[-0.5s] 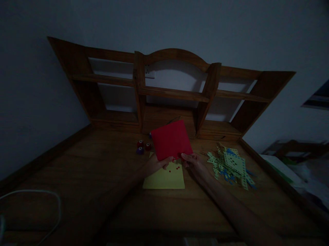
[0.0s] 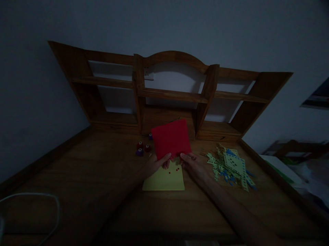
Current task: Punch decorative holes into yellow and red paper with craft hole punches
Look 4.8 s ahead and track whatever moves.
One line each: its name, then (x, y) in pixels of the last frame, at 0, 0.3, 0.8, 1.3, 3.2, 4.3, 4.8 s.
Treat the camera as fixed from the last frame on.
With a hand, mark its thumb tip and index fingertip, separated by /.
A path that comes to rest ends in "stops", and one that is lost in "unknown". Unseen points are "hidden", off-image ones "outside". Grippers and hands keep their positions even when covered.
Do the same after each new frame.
red paper sheet: (171, 139) (171, 137) (169, 137) (173, 138) hidden (160, 150) (161, 148)
red craft hole punch: hidden hidden hidden (176, 158) (175, 160) (185, 154) (186, 155)
left hand: (170, 154)/(169, 164) (168, 150)/(167, 162) (168, 151)/(168, 161) (168, 150)/(171, 154) unknown
right hand: (182, 156)/(182, 158) (181, 158)/(181, 154) (181, 156)/(183, 151) (178, 160)/(179, 153) (177, 164)/(176, 157) (189, 154)/(187, 151) (190, 155)/(188, 151)

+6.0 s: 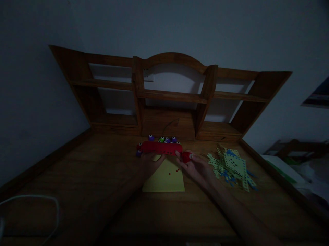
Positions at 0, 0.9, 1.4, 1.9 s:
red paper sheet: (161, 148) (173, 143) (173, 143) (167, 134)
red craft hole punch: (186, 157) (194, 150) (196, 151) (184, 157)
left hand: (163, 154)/(162, 154) (171, 158)/(174, 159) (184, 161)/(184, 161) (170, 160)/(170, 156)
right hand: (191, 157)/(188, 153) (200, 150)/(199, 149) (201, 151)/(200, 149) (188, 160)/(187, 155)

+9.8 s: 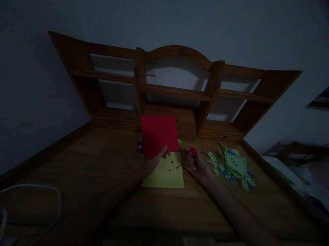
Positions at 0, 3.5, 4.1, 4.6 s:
red paper sheet: (160, 135) (158, 130) (155, 128) (151, 126)
left hand: (168, 146)/(167, 155) (164, 149)/(160, 154) (162, 145)/(159, 149) (157, 139)/(163, 152)

